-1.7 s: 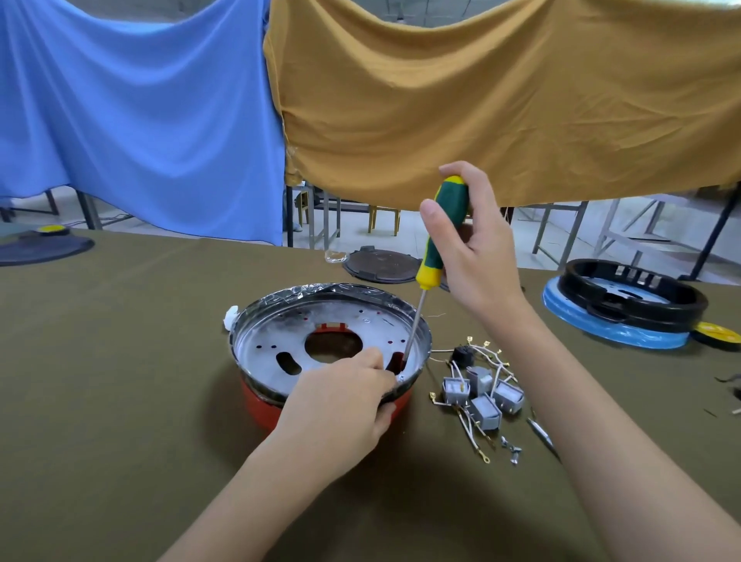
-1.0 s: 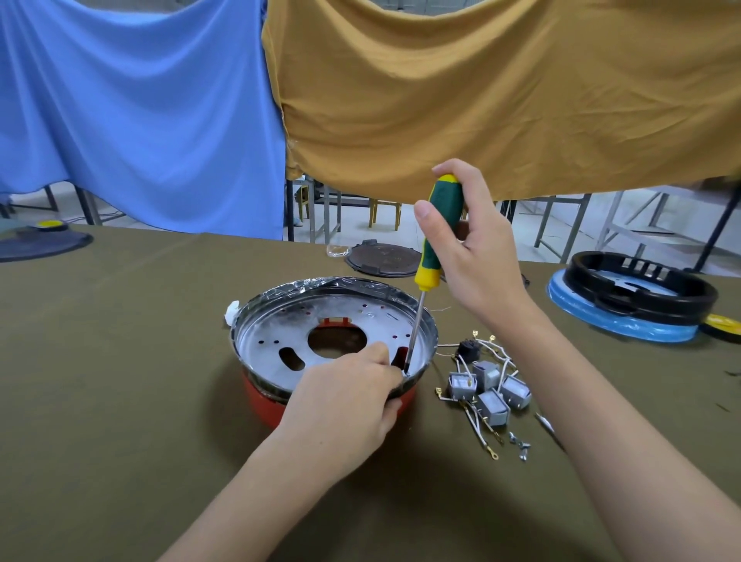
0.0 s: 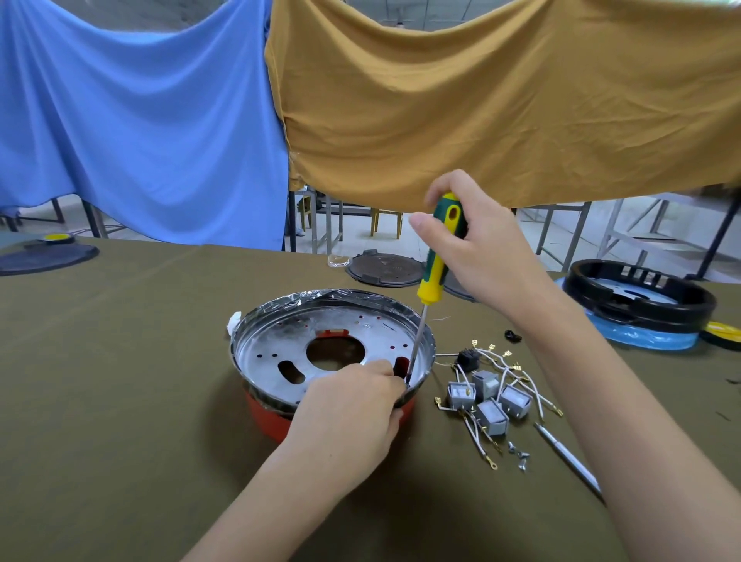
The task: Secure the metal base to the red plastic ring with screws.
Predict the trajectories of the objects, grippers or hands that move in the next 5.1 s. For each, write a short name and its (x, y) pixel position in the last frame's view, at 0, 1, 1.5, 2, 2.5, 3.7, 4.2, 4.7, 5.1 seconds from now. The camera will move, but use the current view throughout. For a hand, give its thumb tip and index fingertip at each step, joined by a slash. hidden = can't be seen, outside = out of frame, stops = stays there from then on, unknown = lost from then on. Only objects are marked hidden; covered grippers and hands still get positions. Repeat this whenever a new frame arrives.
green and yellow screwdriver: (437, 267) (442, 271) (426, 271) (421, 274) (425, 273) (427, 276) (423, 275) (428, 275) (430, 275)
left hand: (407, 394)/(402, 389) (407, 393)/(400, 388) (409, 391)/(403, 385) (407, 393)/(401, 390) (409, 393)/(400, 387) (393, 402)/(388, 404) (388, 400)/(388, 401) (390, 400)/(392, 398) (389, 401)/(387, 405)
right hand: (415, 207)/(428, 207) (446, 206)/(418, 206) (413, 206)/(408, 207) (395, 212)/(400, 214) (398, 207)/(415, 213) (408, 198)/(410, 198) (404, 201)/(407, 205) (407, 209)/(443, 213) (419, 225)/(413, 220)

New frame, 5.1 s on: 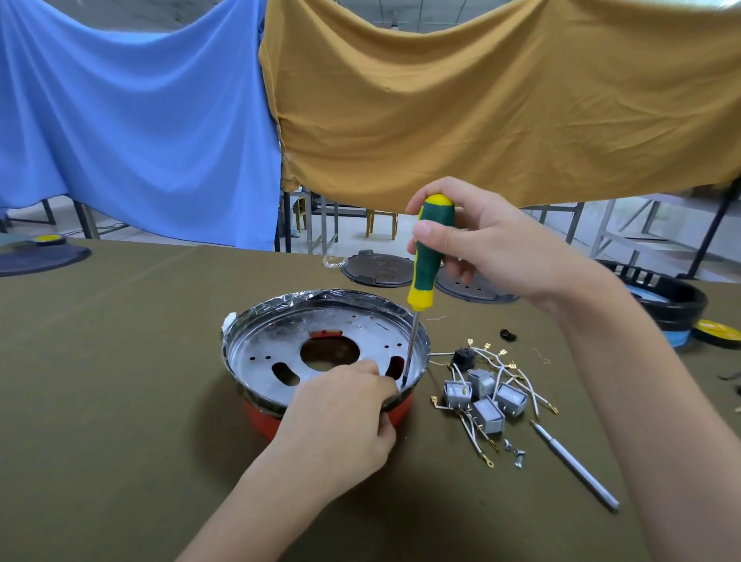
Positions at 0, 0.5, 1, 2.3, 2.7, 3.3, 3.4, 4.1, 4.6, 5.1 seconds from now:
green and yellow screwdriver: (426, 273) (422, 276) (418, 271) (411, 275) (418, 273) (413, 275) (410, 274) (402, 251) (440, 252) (489, 372)
round metal base with red plastic ring: (326, 359) (326, 360) (325, 359) (324, 360) (324, 359) (323, 359) (323, 359) (323, 354) (322, 334) (327, 345)
left hand: (386, 400)/(384, 404) (387, 400)/(382, 405) (387, 398)/(381, 406) (389, 397)/(389, 399) (389, 394)/(394, 393) (388, 394)/(394, 391) (389, 394)/(394, 392) (396, 400)/(396, 401) (373, 454)/(379, 431) (390, 398)/(401, 367)
right hand: (415, 223)/(409, 218) (402, 225)/(391, 198) (398, 207)/(399, 212) (401, 226)/(390, 214) (388, 216)/(430, 217) (387, 223)/(413, 215) (386, 224)/(400, 208) (374, 212)/(409, 178) (454, 235)/(489, 241) (486, 368)/(505, 364)

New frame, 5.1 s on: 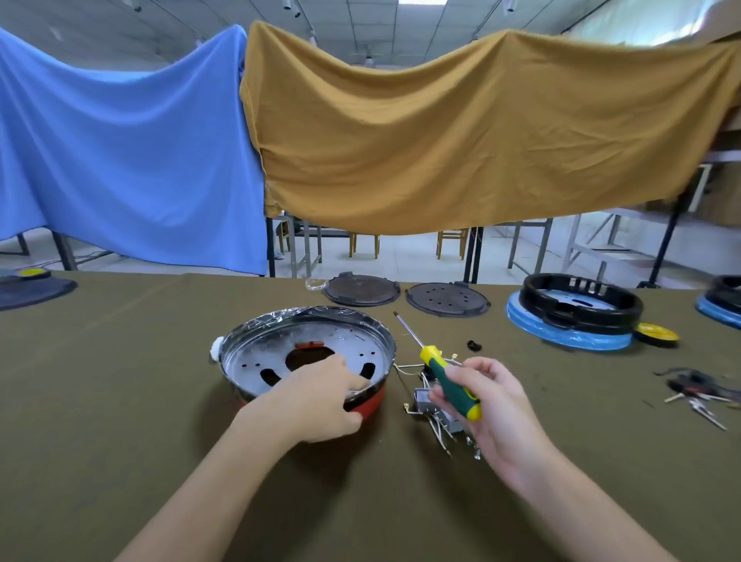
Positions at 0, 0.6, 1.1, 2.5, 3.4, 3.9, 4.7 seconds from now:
green and yellow screwdriver: (446, 377) (426, 399) (418, 418) (422, 461) stops
round metal base with red plastic ring: (308, 362) (290, 363) (302, 375) (327, 393) (309, 395) (307, 402) (326, 351)
left hand: (365, 406)/(376, 378) (338, 411)/(345, 381) (295, 436)/(291, 439) (241, 382)/(245, 380) (218, 376)/(236, 389) (324, 427)/(321, 399) (303, 440)/(309, 461)
right hand: (445, 374)/(461, 370) (420, 411)/(426, 403) (418, 421)/(413, 418) (413, 373)/(407, 361) (402, 380)/(398, 357) (467, 454)/(487, 445) (367, 392)/(356, 382)

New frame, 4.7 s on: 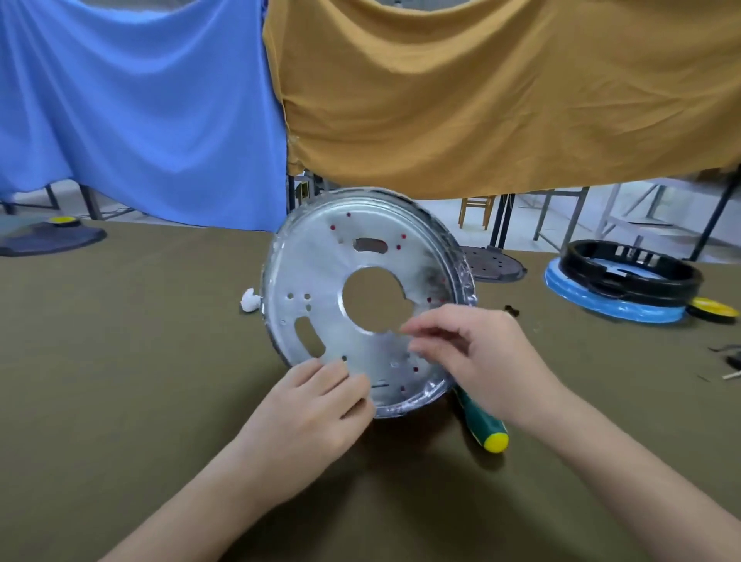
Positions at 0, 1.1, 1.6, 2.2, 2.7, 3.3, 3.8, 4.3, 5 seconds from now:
round metal base with red plastic ring: (368, 302) (390, 303) (389, 301) (386, 299) (374, 296) (352, 310) (349, 325) (356, 324) (349, 304)
left hand: (343, 391)/(350, 411) (330, 400)/(331, 422) (335, 393)/(330, 418) (323, 388)/(332, 413) (306, 393)/(331, 403) (331, 370)/(332, 372) (372, 371)/(356, 359) (371, 361)/(348, 364) (345, 321)/(336, 332)
right hand: (412, 347)/(401, 335) (407, 393)/(399, 396) (410, 382)/(400, 389) (404, 379)/(395, 387) (403, 374)/(391, 380) (414, 354)/(372, 357) (395, 364)/(383, 358) (394, 364)/(379, 362) (380, 304)/(388, 314)

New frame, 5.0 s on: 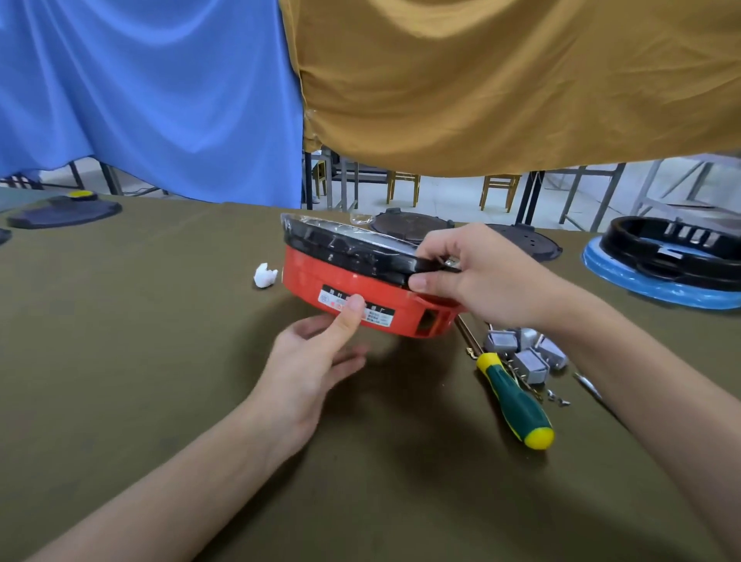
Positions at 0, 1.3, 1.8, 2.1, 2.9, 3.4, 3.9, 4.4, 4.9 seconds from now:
green and yellow screwdriver: (509, 394) (509, 394) (509, 394) (509, 394) (528, 361) (553, 309) (529, 331) (531, 340) (527, 341)
round metal base with red plastic ring: (370, 278) (382, 290) (386, 304) (385, 305) (387, 303) (374, 244) (402, 235) (392, 235) (390, 235)
left hand: (366, 296)/(354, 310) (370, 326)/(382, 328) (367, 359)/(350, 325) (362, 350)/(357, 348) (315, 299)/(323, 289) (337, 276)/(328, 269) (346, 296)/(329, 256) (343, 291)/(324, 260) (342, 288)/(323, 259)
right hand: (406, 278)/(415, 289) (392, 317)/(392, 330) (393, 352)/(382, 353) (397, 353)/(384, 353) (507, 373)/(528, 388) (542, 321)/(528, 328) (515, 325)/(502, 329) (523, 329)/(520, 349) (521, 328)/(518, 348)

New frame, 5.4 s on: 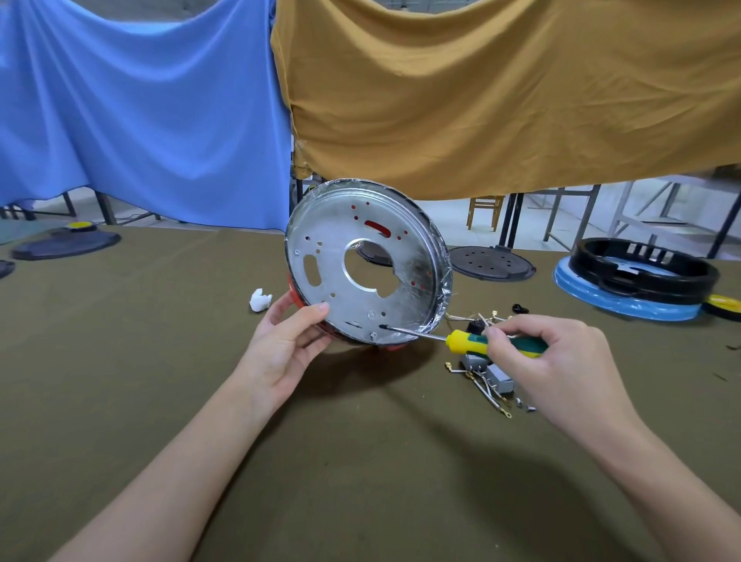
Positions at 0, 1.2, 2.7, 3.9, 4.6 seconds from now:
green and yellow screwdriver: (480, 344) (477, 352) (444, 246) (447, 251) (440, 254)
round metal base with red plastic ring: (367, 264) (372, 262) (371, 280) stops
left hand: (328, 312)/(315, 288) (336, 315)/(312, 286) (339, 309)/(326, 309) (345, 310)/(320, 305) (344, 313)/(320, 310)
right hand: (492, 336)/(489, 353) (485, 347)/(476, 355) (423, 189)/(464, 212) (434, 226)/(464, 220) (422, 203)/(475, 226)

